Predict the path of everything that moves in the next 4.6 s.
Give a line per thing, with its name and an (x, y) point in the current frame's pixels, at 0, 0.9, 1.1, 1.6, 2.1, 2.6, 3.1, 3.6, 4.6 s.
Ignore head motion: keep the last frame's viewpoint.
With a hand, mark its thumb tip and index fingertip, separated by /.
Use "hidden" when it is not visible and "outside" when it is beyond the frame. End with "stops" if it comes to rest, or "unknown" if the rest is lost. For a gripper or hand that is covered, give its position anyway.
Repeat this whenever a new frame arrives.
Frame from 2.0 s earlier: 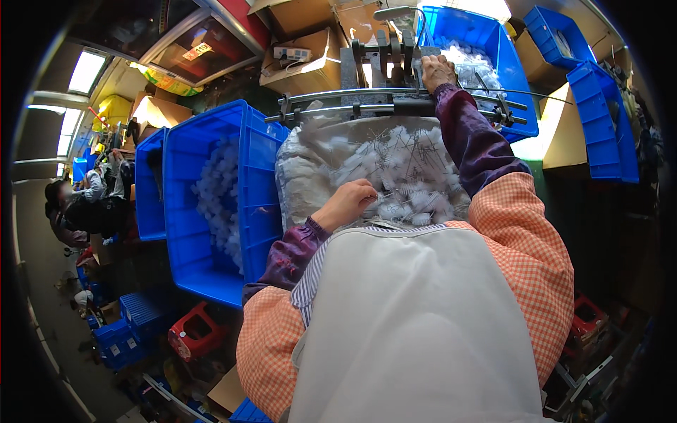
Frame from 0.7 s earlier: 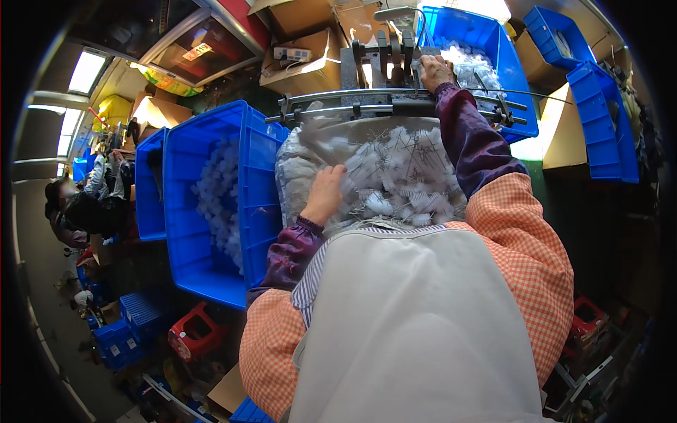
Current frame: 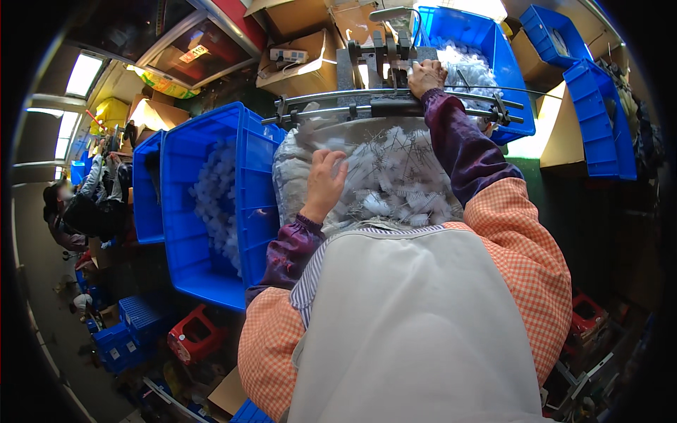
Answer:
small white wire-stem brush: (403, 67) (462, 54) hidden hidden hidden hidden hidden hidden hidden
small white wire-stem brush: (338, 161) (363, 144) (390, 126) (413, 67) (415, 66) (398, 72) (430, 66) hidden hidden
small white wire-stem brush: hidden hidden hidden hidden hidden hidden (353, 137) (394, 120) (415, 66)
left hand: (343, 164)/(342, 155) (355, 140)/(353, 137) (372, 132)/(369, 126) (350, 150)/(344, 132) (347, 154)/(347, 149) (339, 145)/(341, 137) (345, 140)/(343, 135) (386, 126)/(382, 116) (348, 167)/(347, 163)
right hand: (410, 73)/(415, 68) (456, 66)/(463, 55) (395, 119)/(384, 107) (419, 68)/(419, 64) (421, 68)/(423, 63) (404, 73)/(408, 68) (431, 69)/(432, 66) (401, 117)/(390, 107) (424, 70)/(425, 65)

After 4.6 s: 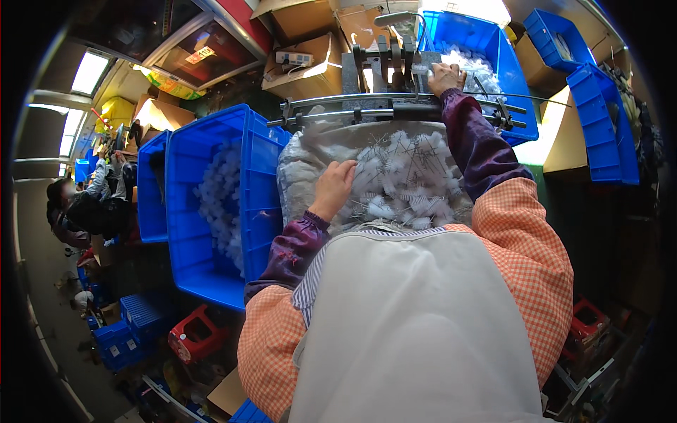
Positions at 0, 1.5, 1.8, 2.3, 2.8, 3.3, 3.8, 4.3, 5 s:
small white wire-stem brush: hidden (394, 126) (421, 70) (418, 69) (406, 70) (428, 72) hidden hidden hidden
small white wire-stem brush: hidden hidden hidden (357, 168) (351, 155) (352, 149) (388, 139) (424, 72) (419, 70)
left hand: (352, 169)/(351, 166) (388, 139)/(383, 124) (362, 186)/(358, 169) (356, 174)/(355, 166) (355, 157)/(353, 148) (351, 148)/(347, 141) (385, 142)/(379, 134) (375, 176)/(367, 154) (366, 166)/(360, 155)
right hand: (429, 74)/(430, 69) (404, 121)/(393, 113) (427, 74)/(426, 69) (423, 71)/(424, 67) (417, 78)/(422, 72) (428, 77)/(430, 71) (463, 74)/(475, 65) (427, 74)/(427, 69) (421, 69)/(422, 67)

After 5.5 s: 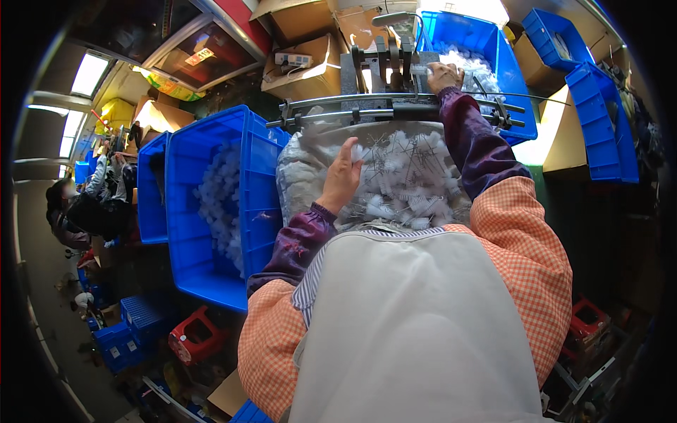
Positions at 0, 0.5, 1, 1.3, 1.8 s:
small white wire-stem brush: (419, 70) (400, 75) (435, 71) (468, 64) hidden
small white wire-stem brush: (358, 152) (352, 143) (349, 150) (369, 151) (425, 79)
left hand: (360, 163)/(354, 141) (354, 148)/(352, 135) (354, 148)/(352, 143) (364, 151)/(362, 145) (364, 161)/(346, 145)
right hand: (426, 73)/(429, 67) (404, 77)/(409, 73) (435, 75)/(437, 69) (467, 72)/(472, 67) (424, 82)/(422, 76)

